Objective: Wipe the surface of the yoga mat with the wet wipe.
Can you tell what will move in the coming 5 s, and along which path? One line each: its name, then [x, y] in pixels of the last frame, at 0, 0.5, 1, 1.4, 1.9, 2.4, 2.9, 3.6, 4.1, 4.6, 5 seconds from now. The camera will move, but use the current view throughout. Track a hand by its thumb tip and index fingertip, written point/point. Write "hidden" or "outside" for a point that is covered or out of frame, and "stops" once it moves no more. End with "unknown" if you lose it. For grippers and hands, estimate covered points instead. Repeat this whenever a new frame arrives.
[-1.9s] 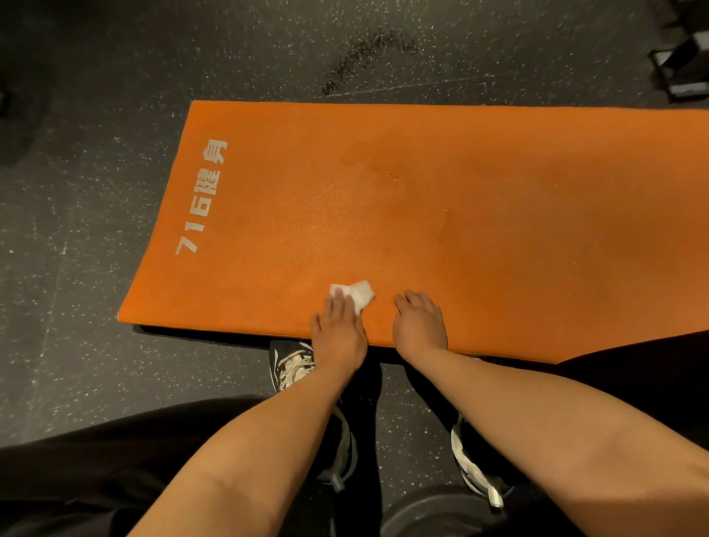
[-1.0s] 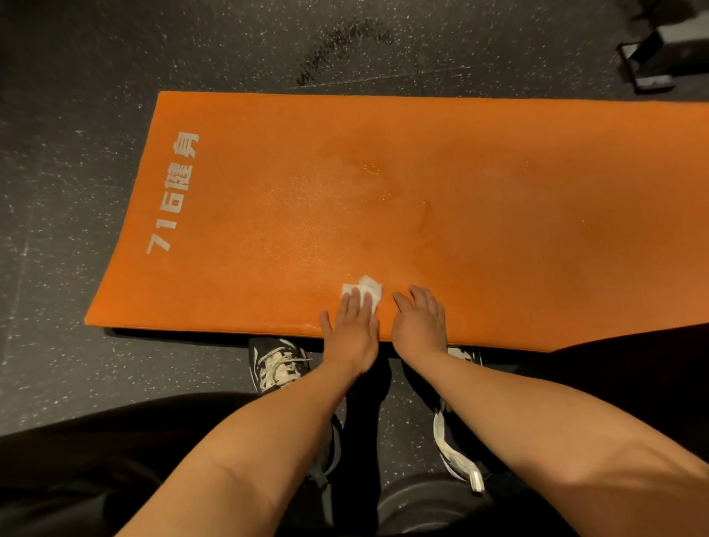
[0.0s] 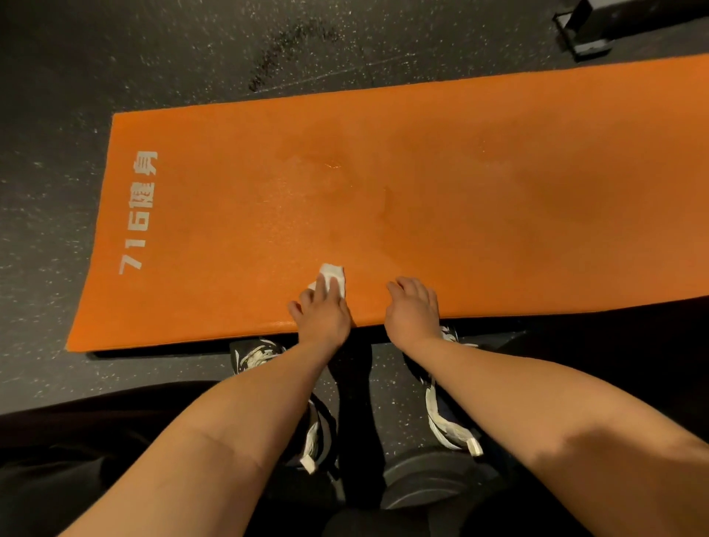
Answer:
white wet wipe: [329, 280] [341, 278] [374, 288] [377, 260] [370, 291] [365, 301] [360, 288] [370, 270] [375, 267] [388, 252] [376, 248]
left hand: [338, 299]/[331, 280] [349, 298]/[344, 280] [349, 299]/[347, 284] [354, 321]/[347, 291] [351, 318]/[353, 314] [352, 324]/[354, 324] [352, 306]/[350, 286] [356, 296]/[356, 274] [358, 293]/[358, 273] [350, 282]/[349, 262] [342, 275]/[342, 258]
right hand: [396, 303]/[391, 279] [395, 299]/[398, 276] [376, 298]/[373, 279] [377, 285]/[375, 253] [377, 313]/[367, 285] [374, 318]/[361, 299] [369, 306]/[356, 282] [376, 289]/[364, 266] [386, 286]/[375, 261] [390, 270]/[387, 246] [379, 261]/[375, 240]

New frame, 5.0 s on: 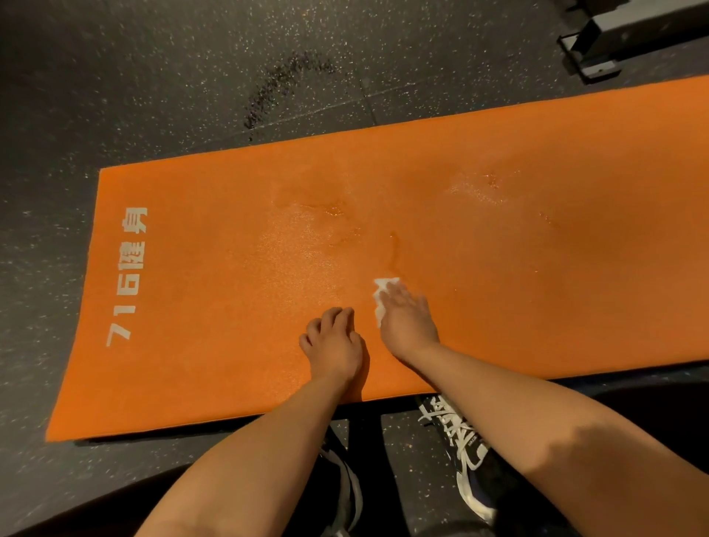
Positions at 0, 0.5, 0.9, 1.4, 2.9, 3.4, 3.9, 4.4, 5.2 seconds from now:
white wet wipe: [384, 296] [363, 288] [348, 302] [414, 308] [386, 304] [359, 274] [357, 265] [360, 253] [318, 246]
left hand: [349, 329]/[348, 308] [328, 339]/[322, 315] [328, 341]/[322, 313] [359, 356]/[357, 330] [355, 339]/[349, 316] [346, 300]/[335, 275] [351, 287]/[342, 265] [341, 279]/[328, 254] [315, 272]/[304, 249]
right hand: [388, 311]/[383, 286] [370, 309]/[358, 279] [362, 320]/[346, 292] [421, 327]/[414, 297] [384, 327]/[382, 296] [358, 296]/[357, 269] [367, 284]/[356, 257] [369, 269]/[362, 244] [325, 265]/[317, 239]

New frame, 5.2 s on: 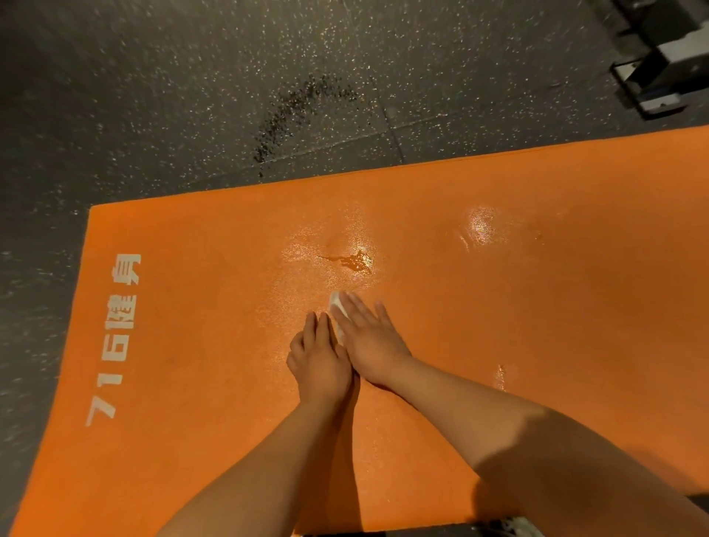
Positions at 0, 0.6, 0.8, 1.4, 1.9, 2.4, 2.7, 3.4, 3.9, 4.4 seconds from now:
white wet wipe: [338, 310] [357, 313] [352, 308] [350, 293] [376, 260] [346, 250] [348, 256] [300, 252] [337, 246] [369, 227]
left hand: [334, 342]/[321, 312] [331, 352]/[321, 319] [332, 351]/[325, 318] [335, 324]/[333, 297] [329, 303]/[319, 277] [318, 304]/[305, 277] [316, 307]/[303, 281] [299, 294]/[293, 267] [328, 284]/[321, 258] [334, 279]/[327, 251]
right hand: [345, 333]/[336, 300] [373, 336]/[359, 297] [353, 332]/[354, 296] [358, 313]/[355, 280] [377, 280]/[381, 250] [350, 273]/[346, 238] [358, 281]/[349, 243] [316, 281]/[301, 255] [348, 274]/[339, 251] [373, 256]/[372, 224]

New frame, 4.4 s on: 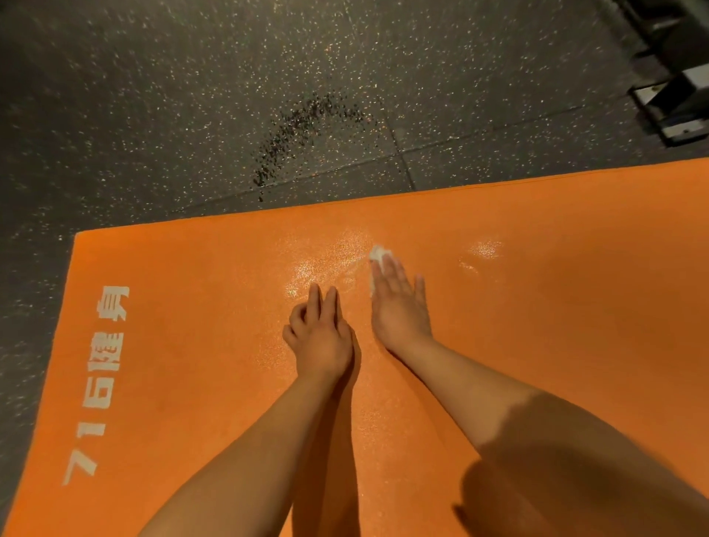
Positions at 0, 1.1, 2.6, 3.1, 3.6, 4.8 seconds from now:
white wet wipe: [378, 261] [368, 211] [315, 312] [400, 389] [441, 434] [442, 517]
orange yoga mat: [498, 348] [498, 348] [498, 348] [498, 348] [498, 348] [518, 363]
left hand: [339, 318]/[332, 287] [347, 279]/[337, 246] [330, 355]/[311, 326] [381, 457]/[365, 414] [396, 504]/[371, 457] outside
right hand: [382, 292]/[381, 257] [369, 246]/[366, 210] [340, 340]/[313, 313] [419, 427]/[396, 388] [442, 478]/[435, 430] outside/[432, 516]

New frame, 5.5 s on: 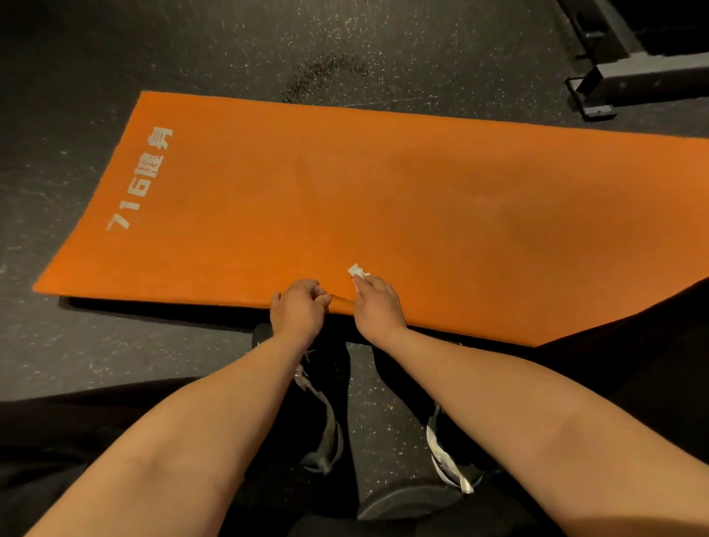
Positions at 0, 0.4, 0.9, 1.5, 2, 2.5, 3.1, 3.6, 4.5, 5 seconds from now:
white wet wipe: [358, 273] [313, 297] [347, 295] [357, 304] [361, 301] [378, 303] [393, 299] [372, 296] [358, 297] [380, 307]
orange yoga mat: [432, 219] [407, 221] [428, 221] stops
left hand: [325, 292]/[324, 300] [303, 308]/[294, 305] [351, 316]/[349, 292] [347, 313]/[351, 295] [362, 318]/[364, 301] [376, 326]/[378, 302] [387, 337]/[395, 303] [375, 329]/[376, 301] [349, 327]/[347, 301] [368, 335]/[363, 308]
right hand: [361, 294]/[357, 274] [317, 311]/[310, 291] [371, 311]/[369, 288] [372, 314]/[370, 292] [380, 315]/[382, 294] [399, 314]/[399, 296] [418, 315]/[421, 298] [415, 317]/[420, 298] [364, 319]/[353, 297] [376, 330]/[374, 305]

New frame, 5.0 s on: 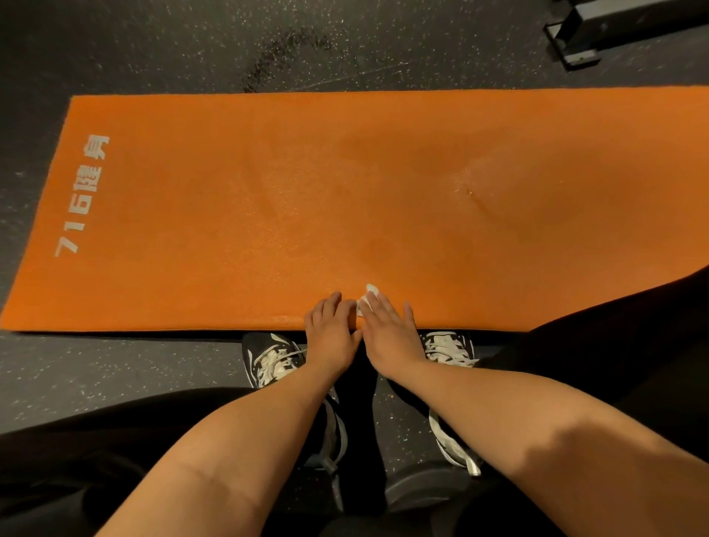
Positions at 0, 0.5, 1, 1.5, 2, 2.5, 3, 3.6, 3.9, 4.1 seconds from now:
white wet wipe: [369, 298] [380, 298] [381, 298] [376, 305] [360, 276] [353, 268] [391, 265] [399, 248] [381, 235] [363, 236]
left hand: [361, 328]/[353, 301] [359, 324]/[359, 318] [353, 318]/[358, 319] [362, 329]/[365, 317] [347, 301]/[348, 287] [345, 295]/[339, 274] [352, 295]/[345, 274] [352, 293]/[349, 272] [339, 273]/[334, 253] [336, 265]/[332, 245]
right hand: [368, 323]/[363, 296] [383, 316]/[380, 293] [378, 313]/[374, 296] [376, 324]/[368, 302] [361, 299]/[355, 276] [361, 289]/[348, 265] [396, 286]/[389, 261] [389, 270]/[397, 246] [379, 256]/[380, 233] [363, 258]/[363, 234]

